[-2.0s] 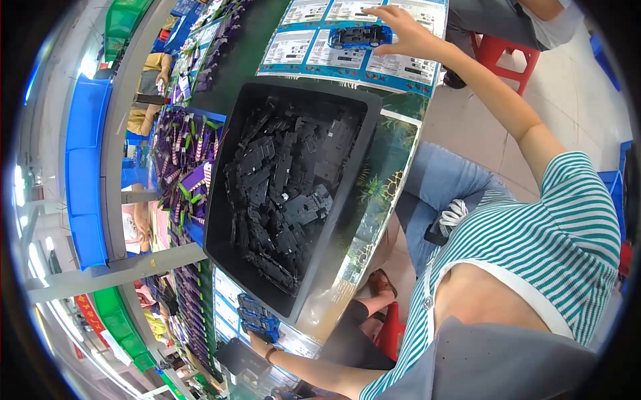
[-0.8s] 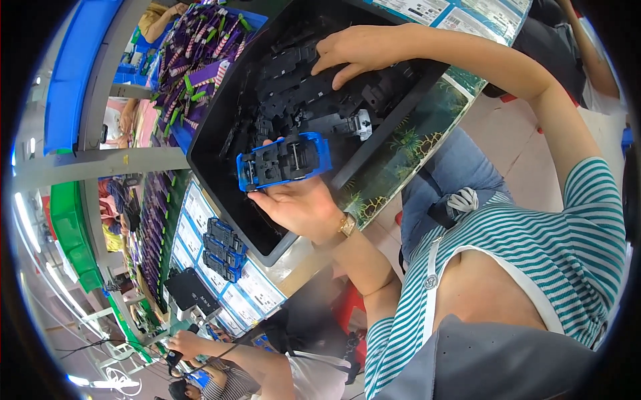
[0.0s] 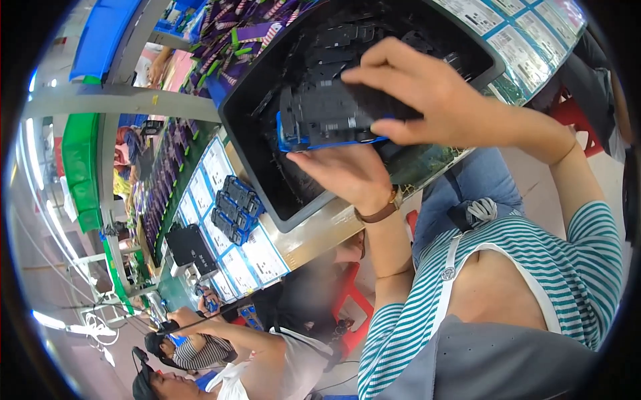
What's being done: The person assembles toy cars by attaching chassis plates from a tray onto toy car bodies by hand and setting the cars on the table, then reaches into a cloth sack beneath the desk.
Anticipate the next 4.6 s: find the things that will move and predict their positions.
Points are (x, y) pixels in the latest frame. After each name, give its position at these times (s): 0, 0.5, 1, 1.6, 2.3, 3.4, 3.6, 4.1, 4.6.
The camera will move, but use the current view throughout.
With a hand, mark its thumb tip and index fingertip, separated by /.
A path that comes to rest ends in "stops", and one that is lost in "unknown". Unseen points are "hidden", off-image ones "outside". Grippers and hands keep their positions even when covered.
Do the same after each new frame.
blue toy car body: (325, 130) (333, 126) (312, 121) (314, 129) (315, 131) (320, 139) (322, 143) (329, 130) (339, 136)
black chassis plate: (340, 110) (336, 120) (323, 121) (337, 126) (346, 131) (354, 138) (356, 140) (364, 127) (367, 137)
left hand: (289, 154)/(295, 111) (294, 158)/(311, 103) (299, 124)/(283, 105) (315, 131)/(302, 98) (324, 120)/(325, 96) (341, 133)/(330, 103) (333, 135)/(329, 105) (367, 124)/(344, 101) (387, 120)/(347, 106)
right hand: (382, 121)/(358, 76) (377, 140)/(348, 96) (385, 117)/(357, 81) (388, 111)/(367, 94) (400, 108)/(377, 92) (401, 121)/(383, 102) (409, 124)/(391, 107) (411, 112)/(391, 88) (415, 120)/(400, 96)

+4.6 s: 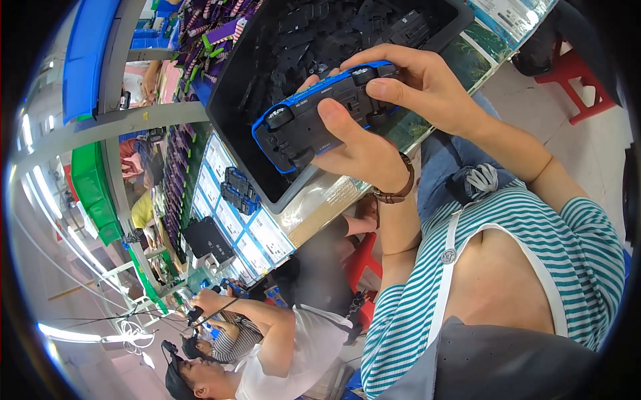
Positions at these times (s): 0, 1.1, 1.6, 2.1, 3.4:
blue toy car body: (322, 114) (349, 61) (379, 21) (359, 48) (306, 95)
black chassis plate: (322, 119) (351, 65) (382, 25) (361, 50) (307, 97)
left hand: (326, 102)/(298, 93) (335, 70)/(309, 49) (368, 11)/(336, 9) (337, 45)/(316, 34) (276, 108)/(278, 83)
right hand: (368, 94)/(351, 71) (393, 57)/(371, 31) (423, 19)/(399, 3) (404, 24)/(379, 17) (376, 72)/(374, 48)

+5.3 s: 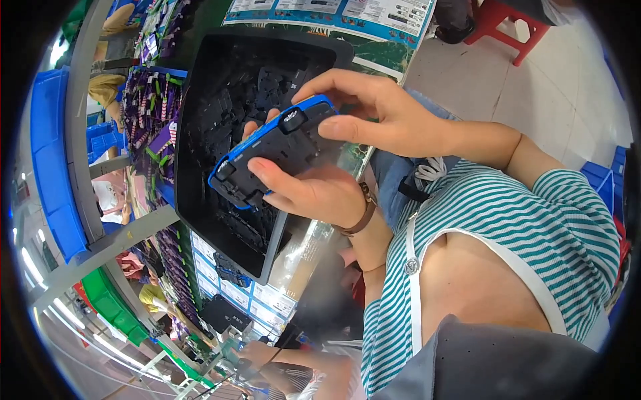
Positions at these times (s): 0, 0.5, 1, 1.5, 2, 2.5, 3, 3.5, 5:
blue toy car body: (273, 152) (279, 149) (280, 146) (284, 139) (288, 135) (288, 144) (292, 138) (299, 132) (296, 154)
black chassis plate: (277, 156) (282, 151) (282, 147) (282, 133) (238, 118) (331, 50) (344, 39) (338, 34) (305, 113)
left hand: (255, 163)/(244, 135) (264, 157)/(251, 135) (262, 154)/(262, 130) (248, 184)/(253, 128) (247, 189)/(247, 133) (289, 147)/(249, 136) (292, 139)/(258, 130) (288, 149)/(275, 128) (276, 151)/(270, 133)
right hand: (325, 128)/(301, 106) (320, 109)/(302, 103) (324, 135)/(298, 97) (308, 141)/(282, 100) (310, 139)/(259, 91) (344, 42)/(314, 40) (366, 36)/(335, 32) (387, 53)/(347, 29) (357, 133)/(325, 76)

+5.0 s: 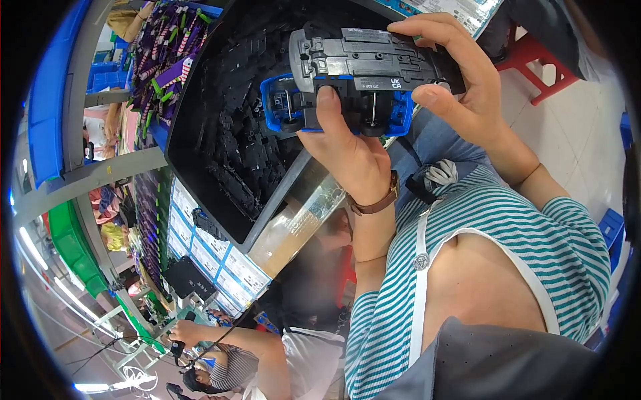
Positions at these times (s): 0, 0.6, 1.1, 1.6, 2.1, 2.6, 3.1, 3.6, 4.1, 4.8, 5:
blue toy car body: (338, 105) (337, 105) (330, 103) (327, 105) (337, 98) (338, 93) (345, 80) (314, 93) (187, 248) (208, 249) (208, 249)
black chassis plate: (371, 60) (351, 81) (336, 99) (332, 106) (338, 102) (339, 100) (341, 92) (316, 99) (187, 244) (210, 248) (210, 248)
left hand: (320, 94)/(313, 77) (289, 116)/(300, 78) (278, 144)/(301, 82) (311, 105)/(296, 89) (281, 118)/(291, 79) (277, 114)/(273, 81) (279, 112)/(286, 76) (289, 135)/(276, 105) (175, 257)/(177, 253) (185, 253)/(183, 255) (179, 243)/(172, 233)

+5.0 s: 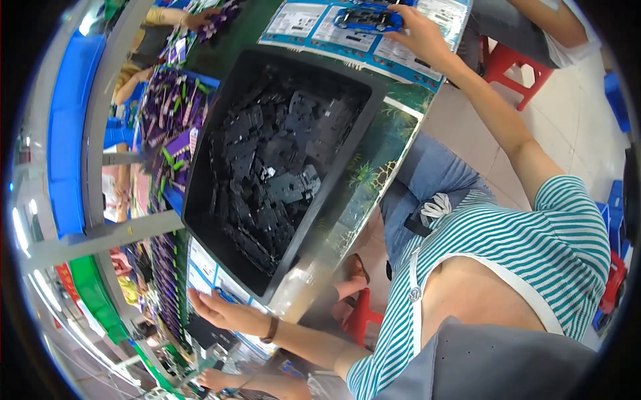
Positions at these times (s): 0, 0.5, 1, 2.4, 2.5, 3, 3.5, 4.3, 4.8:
blue toy car body: (368, 20) (274, 136) (258, 205) (263, 211) (262, 211) (263, 214) (264, 217) (259, 192) (257, 195)
left hand: (200, 297)/(192, 288) (246, 214)/(260, 152) (234, 244)/(230, 204) (238, 250)/(237, 204) (238, 250)/(237, 203) unknown
right hand: (391, 33)/(394, 8) (338, 125)/(313, 76) (308, 109)/(303, 97) (268, 116)/(235, 105) (272, 113)/(240, 101) (286, 148)/(269, 125) (264, 105)/(240, 119) (281, 107)/(280, 95) (279, 121)/(267, 107)

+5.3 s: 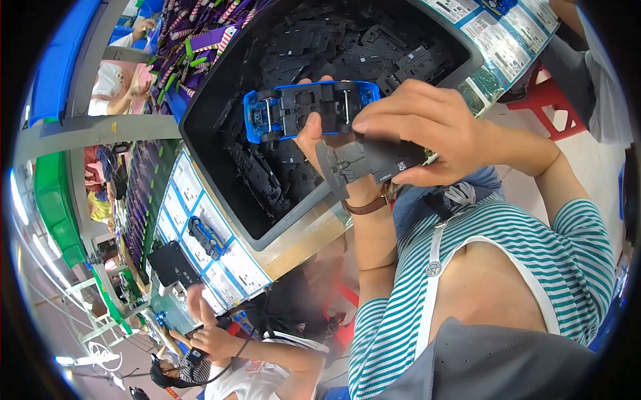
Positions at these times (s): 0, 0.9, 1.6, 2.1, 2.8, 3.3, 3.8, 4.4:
blue toy car body: (311, 110) (294, 116) (307, 115) (317, 117) (324, 102) (321, 127) (193, 254) (206, 251)
black chassis plate: (373, 160) (294, 110) (307, 117) (316, 122) (324, 104) (321, 130) (192, 253) (206, 249)
blue toy car body: (501, 5) (501, 5) (501, 5) (501, 5) (501, 5) (501, 5) outside outside
left hand: (310, 122)/(302, 87) (296, 124)/(301, 85) (287, 120)/(291, 86) (306, 124)/(306, 84) (295, 139)/(294, 99) (274, 157)/(279, 138) (198, 256)/(182, 247) (172, 257)/(169, 253)
right hand: (396, 181)/(368, 125) (338, 130)/(296, 92) (376, 91)/(344, 52) (375, 116)/(353, 88) (388, 105)/(362, 79) (376, 131)/(352, 103) (491, 51)/(479, 20) (493, 16)/(498, 10)

